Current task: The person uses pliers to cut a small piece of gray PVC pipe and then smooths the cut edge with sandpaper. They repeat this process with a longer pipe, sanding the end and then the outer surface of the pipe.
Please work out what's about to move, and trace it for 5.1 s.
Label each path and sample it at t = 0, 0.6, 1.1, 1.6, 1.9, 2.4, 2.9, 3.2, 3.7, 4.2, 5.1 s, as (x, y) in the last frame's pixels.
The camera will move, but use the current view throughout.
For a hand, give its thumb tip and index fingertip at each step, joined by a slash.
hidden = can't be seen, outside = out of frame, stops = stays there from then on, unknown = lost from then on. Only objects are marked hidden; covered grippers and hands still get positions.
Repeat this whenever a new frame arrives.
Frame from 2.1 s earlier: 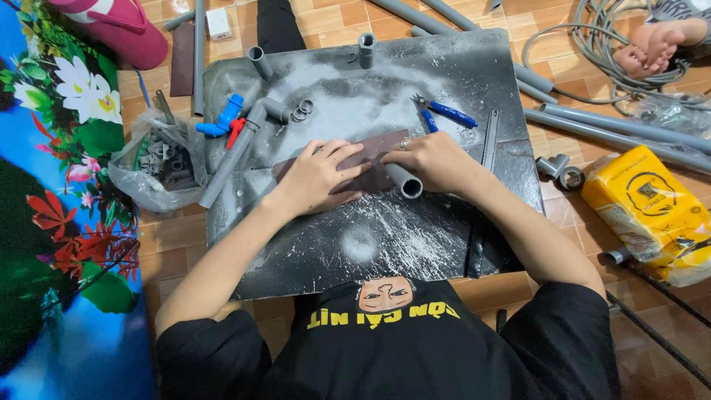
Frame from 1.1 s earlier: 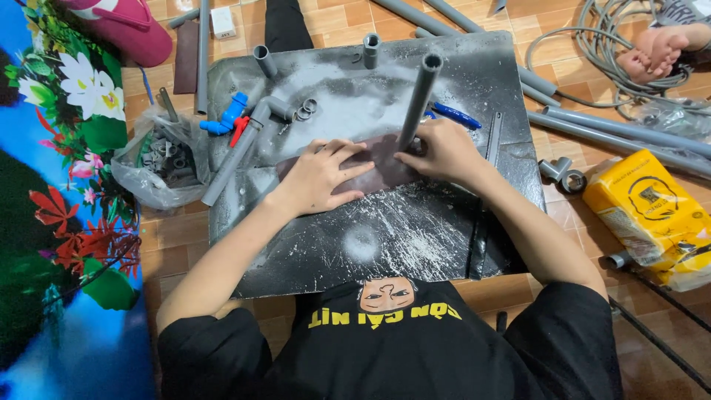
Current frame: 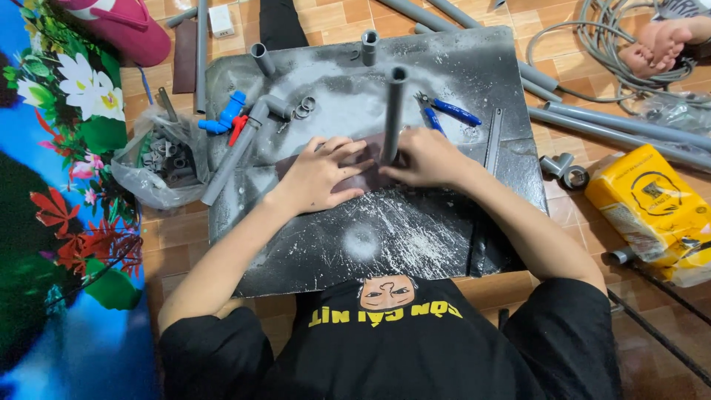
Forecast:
long gray PVC pipe: (393, 118) (405, 113) (386, 130) (404, 106) (398, 100) (442, 58) (491, 88) (489, 96) (470, 67) (473, 69) (484, 68)
dusty maroon sandpaper sheet: (349, 170) (350, 171) (350, 171) (352, 172) (349, 173) (357, 171) (355, 169) (356, 167) (355, 168) (356, 160) (348, 125)
left hand: (364, 192)/(367, 166) (363, 195)/(372, 165) (365, 195)/(366, 168) (365, 195)/(372, 167) (363, 195)/(371, 166) (332, 143)/(342, 140) (350, 177)/(339, 144) (350, 201)/(332, 140) (345, 195)/(336, 149) (342, 185)/(332, 151) (321, 141)/(320, 119)
right hand: (386, 168)/(394, 159) (385, 152)/(392, 145) (383, 166)/(390, 157) (388, 153)/(396, 147) (397, 158)/(411, 155) (438, 102)/(438, 100) (415, 123)/(413, 117) (421, 115)/(416, 114) (428, 108)/(436, 101) (431, 94)/(439, 104) (438, 94)/(441, 95)

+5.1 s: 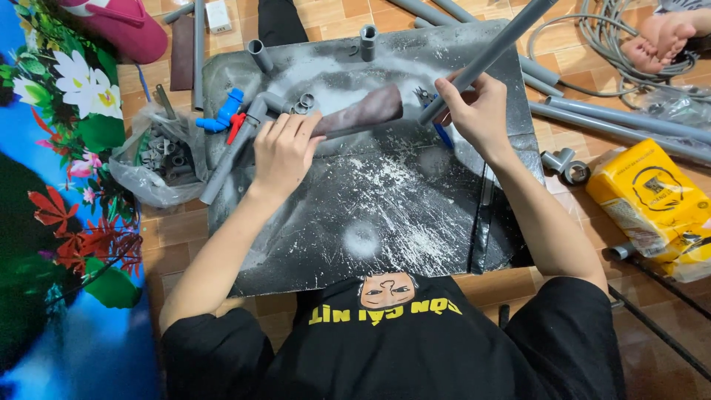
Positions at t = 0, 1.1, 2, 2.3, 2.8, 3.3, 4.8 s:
long gray PVC pipe: (487, 58) (479, 59) (477, 61) (477, 61) (476, 63) (477, 63) (432, 92)
dusty maroon sandpaper sheet: (347, 118) (344, 107) (342, 103) (348, 98) (351, 115) (371, 119) (372, 158)
left hand: (318, 135)/(317, 112) (321, 136)/(316, 111) (339, 135)/(313, 102) (303, 127)/(313, 106) (303, 138)/(319, 110) (323, 143)/(331, 119) (355, 185)/(356, 160)
right hand: (438, 85)/(442, 86) (430, 87)/(436, 91) (432, 93)/(437, 95) (433, 93)/(439, 94) (433, 94)/(436, 95) (437, 92)/(441, 92) (408, 129)/(404, 114)

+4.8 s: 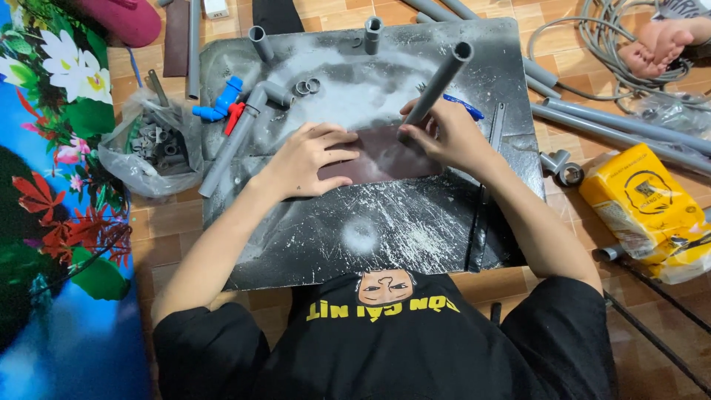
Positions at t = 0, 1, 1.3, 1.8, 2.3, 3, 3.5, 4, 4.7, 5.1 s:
long gray PVC pipe: (435, 91) (464, 67) (460, 70) (458, 72) (409, 107) (411, 108) (408, 96) (402, 99) (415, 109) (406, 99)
dusty maroon sandpaper sheet: (372, 156) (340, 172) (360, 167) (348, 165) (340, 159) stops
left hand: (354, 183)/(356, 156) (351, 169)/(337, 153) (342, 173)/(344, 156) (355, 183)/(339, 152) (359, 178)/(354, 140) stops
right hand: (409, 128)/(406, 112) (419, 103)/(430, 97) (419, 107)/(427, 101) (411, 114)/(417, 107) (389, 142)/(390, 132) (382, 137)/(383, 126) (389, 138)/(390, 133) (383, 146)/(382, 139) (383, 135)/(380, 127) (383, 137)/(383, 130)

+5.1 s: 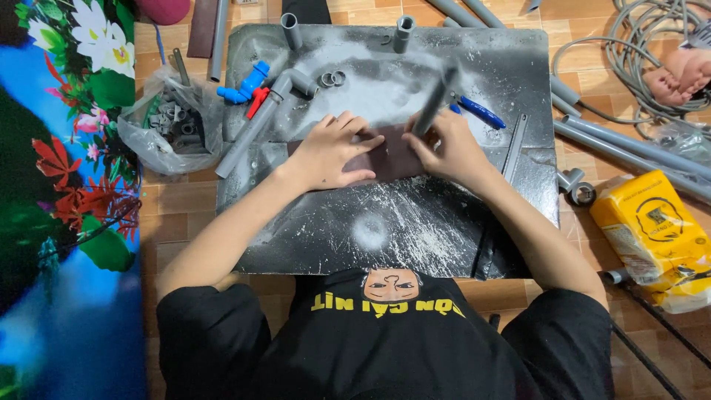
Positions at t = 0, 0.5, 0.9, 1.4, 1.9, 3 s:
long gray PVC pipe: (434, 102) (441, 101) (432, 97) (434, 96) (426, 97) (498, 94)
right hand: (407, 138)/(408, 130) (413, 134)/(414, 130) (404, 147)/(405, 141) (407, 143)/(408, 138) (401, 148)/(404, 142) (437, 128)/(435, 121)

